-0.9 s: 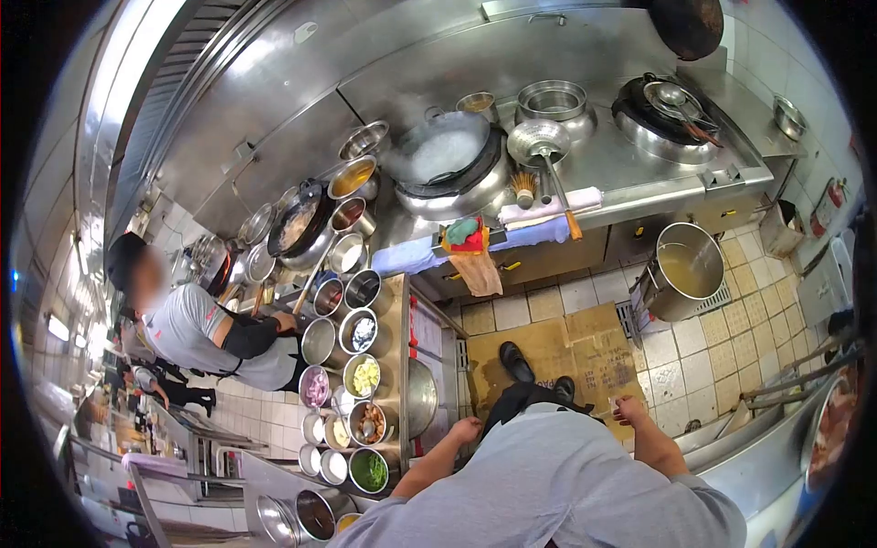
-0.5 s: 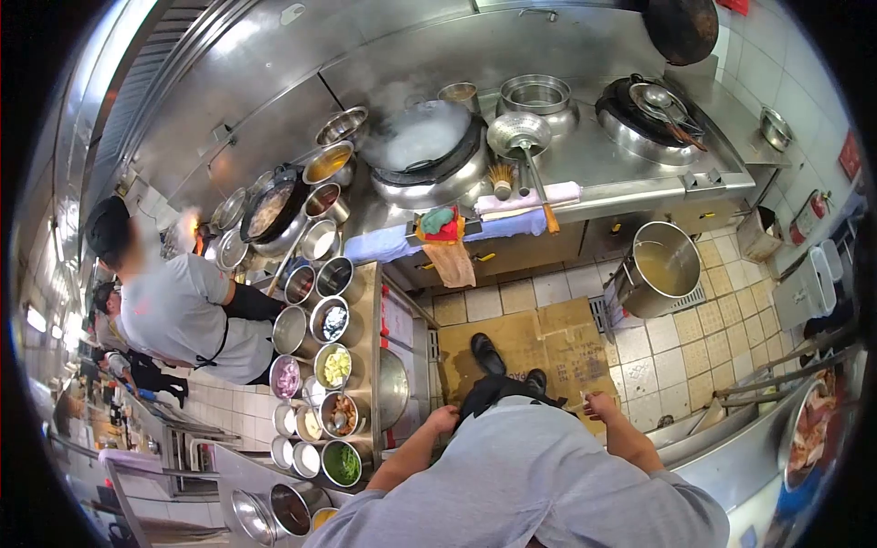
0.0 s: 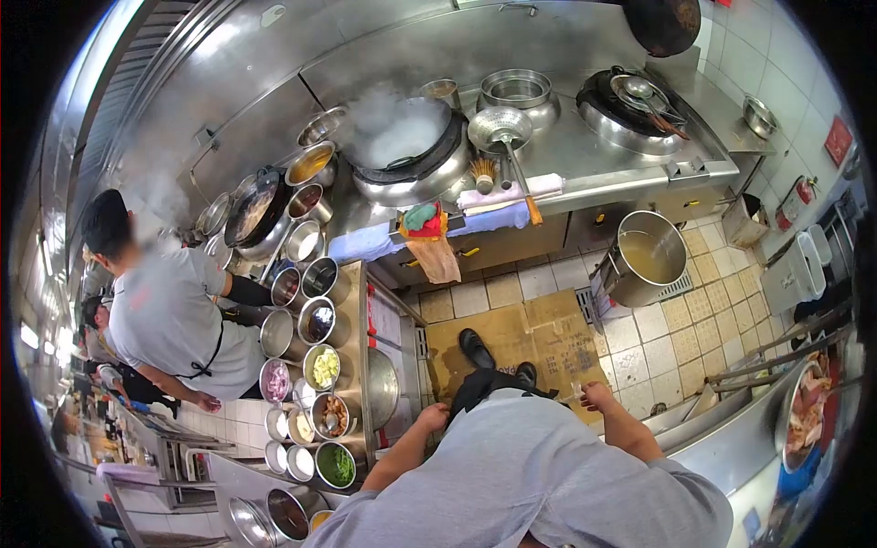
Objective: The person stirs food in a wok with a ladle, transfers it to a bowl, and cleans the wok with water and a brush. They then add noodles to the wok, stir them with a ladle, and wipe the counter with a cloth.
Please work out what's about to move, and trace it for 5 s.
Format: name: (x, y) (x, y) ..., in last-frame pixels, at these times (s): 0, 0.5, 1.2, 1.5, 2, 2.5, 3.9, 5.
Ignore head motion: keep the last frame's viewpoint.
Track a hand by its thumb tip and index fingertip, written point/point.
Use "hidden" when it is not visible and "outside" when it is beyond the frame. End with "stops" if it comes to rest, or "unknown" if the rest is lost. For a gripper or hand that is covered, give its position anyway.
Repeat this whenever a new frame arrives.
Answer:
long steel ladle with wooden handle: (519, 175) (519, 175) (519, 175) (519, 175) (519, 175) (519, 175) (519, 175) (477, 133)
left hand: (448, 414)/(448, 411) (447, 414)/(446, 411) (453, 413)/(452, 410) (452, 414)/(451, 410) (452, 414)/(451, 410) (522, 368)/(507, 327) (466, 341)/(460, 334) (416, 305)/(418, 311)
right hand: (582, 386)/(581, 390) (579, 386)/(578, 389) (585, 389)/(583, 392) (583, 388)/(581, 392) (582, 386)/(580, 389) (542, 318)/(528, 311) (522, 330)/(519, 313) (474, 162)/(480, 150)

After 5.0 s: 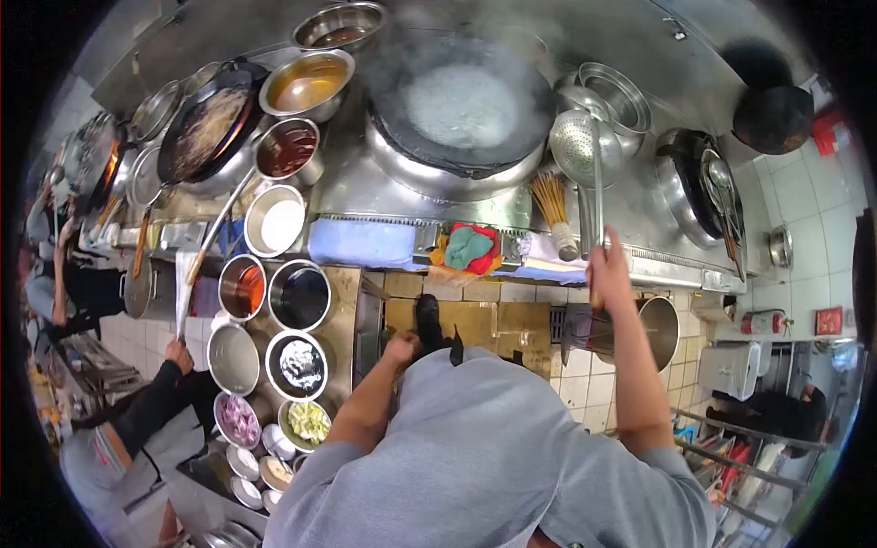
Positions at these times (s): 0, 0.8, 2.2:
long steel ladle with wooden handle: (599, 185) (521, 130) (531, 184)
left hand: (419, 340)/(416, 342) (411, 338)/(408, 338) (493, 252)/(472, 216)
right hand: (597, 250)/(604, 229) (553, 172)/(553, 160) (561, 258)/(550, 257)

